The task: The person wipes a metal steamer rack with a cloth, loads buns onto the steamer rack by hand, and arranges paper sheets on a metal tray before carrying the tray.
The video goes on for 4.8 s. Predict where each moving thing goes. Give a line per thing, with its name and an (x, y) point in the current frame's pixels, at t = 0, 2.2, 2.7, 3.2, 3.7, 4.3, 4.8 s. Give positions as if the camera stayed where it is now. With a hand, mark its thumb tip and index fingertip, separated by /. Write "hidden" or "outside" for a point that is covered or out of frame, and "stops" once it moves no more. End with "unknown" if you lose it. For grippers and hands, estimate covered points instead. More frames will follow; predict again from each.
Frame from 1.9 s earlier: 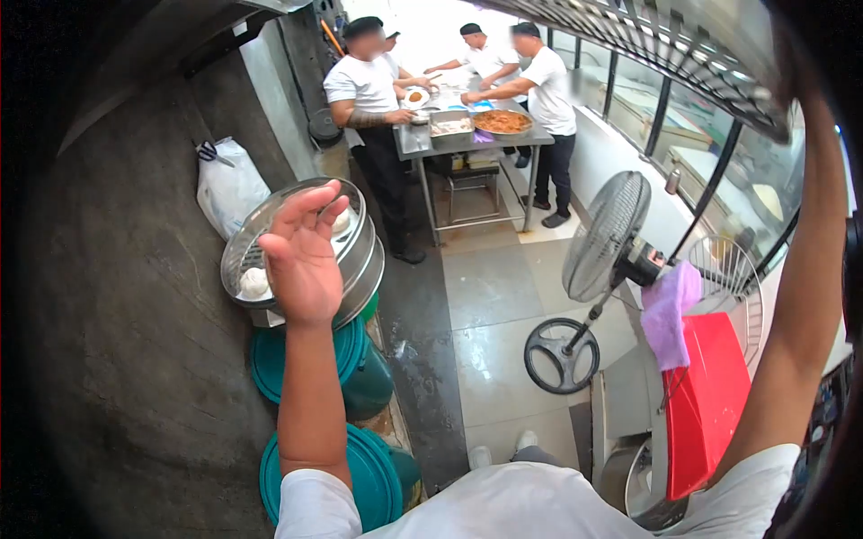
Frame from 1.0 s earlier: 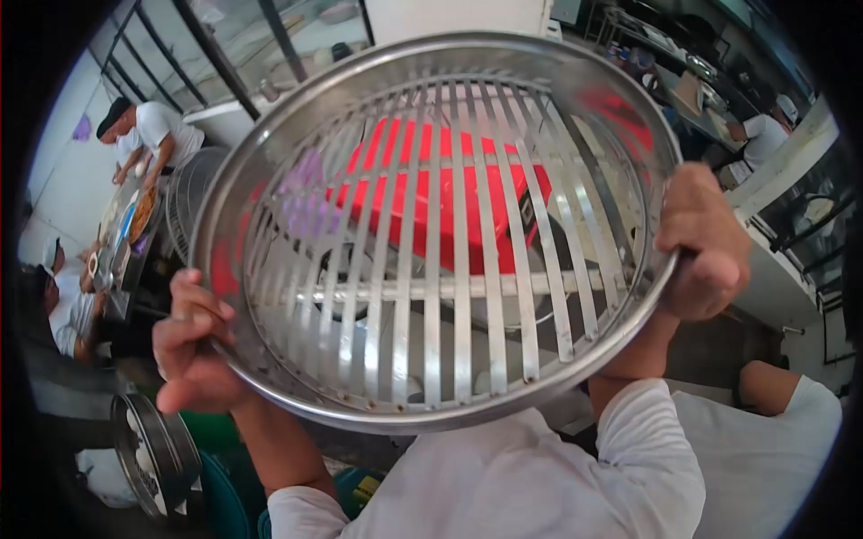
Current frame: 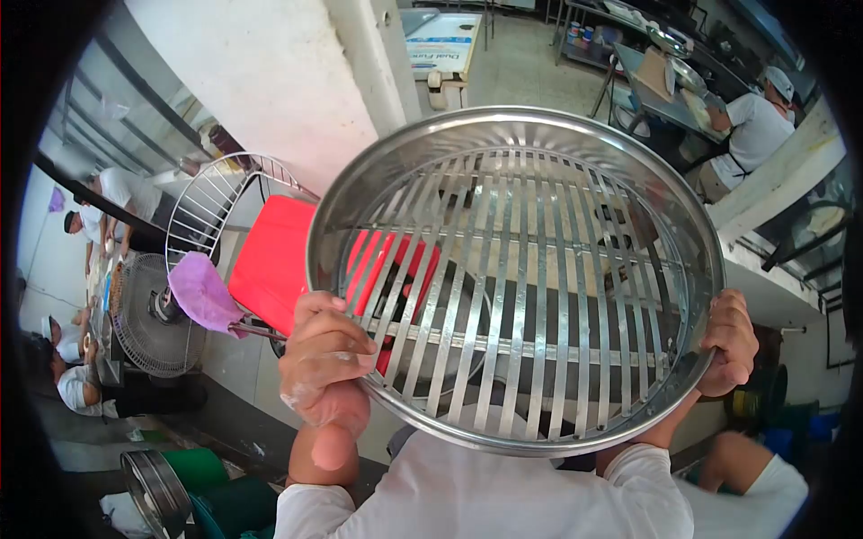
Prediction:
round metal steamer rack: (512, 283) hidden hidden (586, 73) (583, 35) outside outside
purple cloth: (204, 292) hidden hidden (483, 65) (488, 31) outside outside

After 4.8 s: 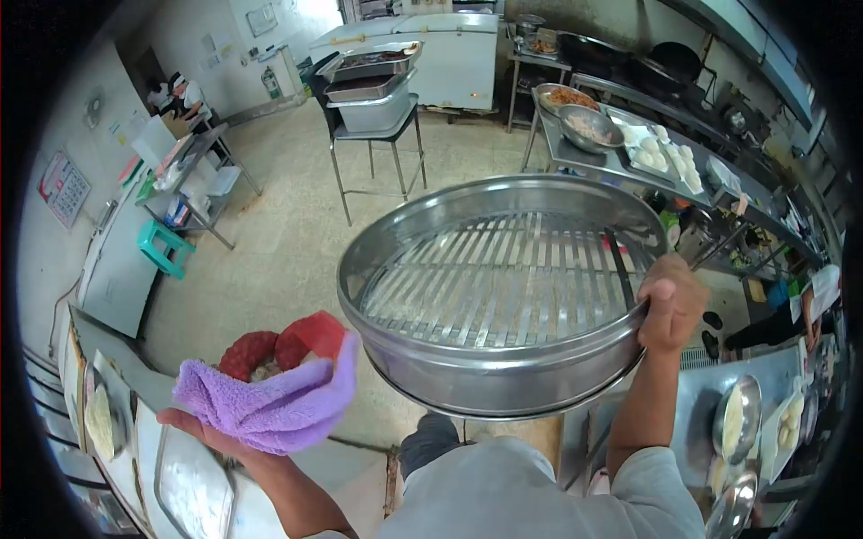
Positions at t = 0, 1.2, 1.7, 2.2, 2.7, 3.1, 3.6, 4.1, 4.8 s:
round metal steamer rack: (502, 294) (526, 41) (542, 33) (560, 31) (589, 37) (631, 53) (680, 92) (714, 141) (728, 150)
purple cloth: (270, 399) (451, 24) (487, 15) (525, 20) (564, 26) (609, 35) (661, 67) (692, 111) (719, 142)
left hand: (165, 411)/(200, 355) (416, 15)/(439, 10) outside (515, 3)/(528, 8) (557, 12)/(569, 19) (604, 19)/(616, 28) (664, 56)/(670, 66) (704, 105)/(704, 117) (729, 135)/(731, 146)
right hand: (655, 276)/(646, 290) (565, 11)/(568, 26) (569, 17)/(570, 27) (567, 25)/(568, 30) (595, 23)/(595, 33) (636, 46)/(634, 53) (683, 90)/(678, 93) (700, 134)/(695, 135) (724, 147)/(728, 149)

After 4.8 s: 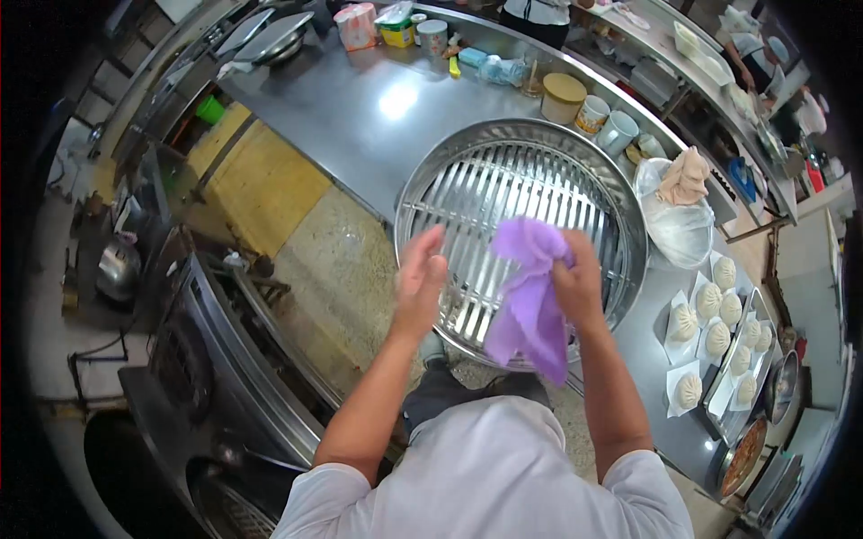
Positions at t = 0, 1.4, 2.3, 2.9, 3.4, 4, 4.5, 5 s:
round metal steamer rack: (519, 240) (508, 216) (518, 218) (513, 228) (515, 223) (512, 219) (511, 232) (517, 226)
purple cloth: (531, 294) (476, 251) (526, 220) (530, 267) (471, 303) (460, 287) (525, 297) (556, 326)
left hand: (433, 258)/(437, 232) (430, 210)/(412, 188) (432, 209)/(410, 183) (423, 191)/(398, 163) (435, 158)/(410, 128) (429, 197)/(409, 169) (413, 200)/(397, 172) (436, 171)/(413, 144)
right hand: (555, 264)/(548, 239) (440, 261)/(439, 261) (531, 208)/(532, 212) (548, 248)/(540, 247) (501, 309)/(492, 304) (466, 305)/(464, 298) (502, 306)/(498, 303) (555, 334)/(553, 331)

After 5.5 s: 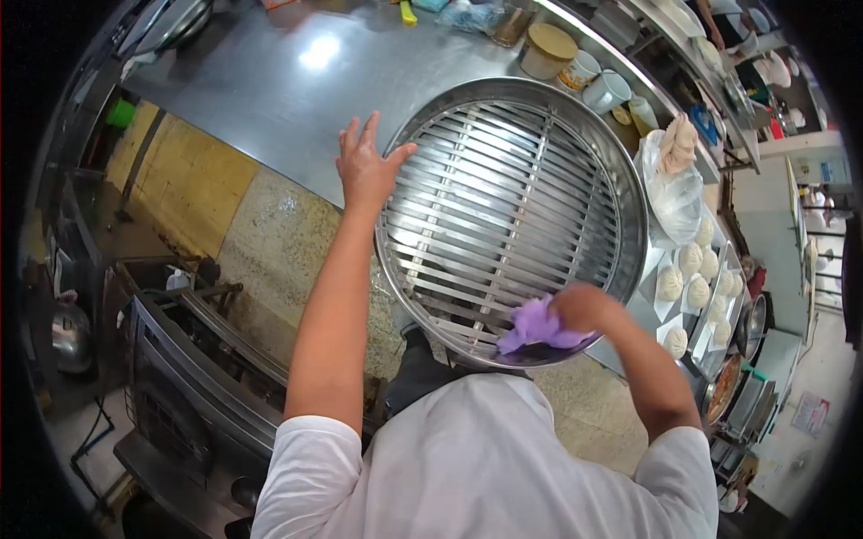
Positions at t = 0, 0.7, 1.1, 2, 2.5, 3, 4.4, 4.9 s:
round metal steamer rack: (510, 222) (507, 217) (515, 214) (522, 190) (523, 206) (518, 212) (524, 210) (528, 202)
purple cloth: (542, 326) (487, 209) (458, 133) (538, 121) (427, 147) (452, 199) (619, 196) (456, 132)
right hand: (554, 316)/(547, 311) (516, 235)/(506, 222) (433, 135)/(434, 131) (553, 135)/(553, 136) (416, 173)/(416, 170) (465, 235)/(459, 229) (628, 208)/(626, 205) (472, 159)/(468, 155)

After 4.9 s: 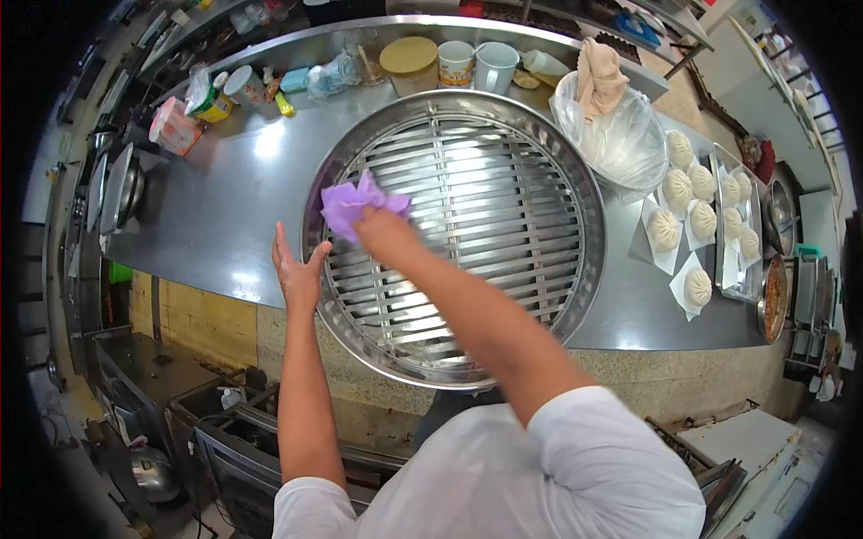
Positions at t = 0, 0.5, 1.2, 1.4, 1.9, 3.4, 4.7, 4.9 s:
round metal steamer rack: (453, 237) (459, 243) (463, 243) (460, 242) hidden (459, 242) (458, 253) (473, 252)
purple cloth: (359, 206) (374, 231) (390, 295) (383, 308) (414, 345) (380, 157) (520, 106) (520, 106)
right hand: (385, 222)/(382, 219) (393, 253)/(389, 246) (403, 315)/(403, 311) (398, 334)/(399, 331) (418, 373)/(418, 362) (382, 162)/(375, 155) (648, 228)/(642, 236) (666, 341)/(664, 353)

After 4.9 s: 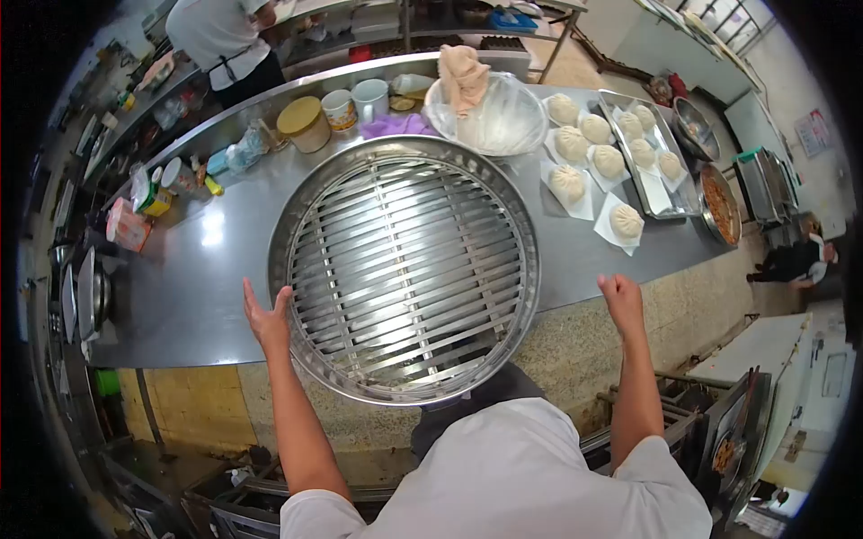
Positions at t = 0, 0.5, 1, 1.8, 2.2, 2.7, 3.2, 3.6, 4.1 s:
left hand: (286, 287)/(242, 280) (519, 253)/(494, 221) (611, 229)/(597, 217) (637, 253)/(629, 247) (632, 249)/(627, 247) (630, 241)/(625, 242) (621, 252)/(613, 249) (626, 248)/(622, 247) (612, 232)/(607, 232)
right hand: (602, 276)/(607, 289) (633, 245)/(640, 235) (616, 235)/(623, 200) (642, 252)/(641, 244) (637, 258)/(637, 251) (632, 252)/(629, 252) (627, 243)/(626, 253) (625, 247)/(626, 258) (619, 239)/(615, 202)

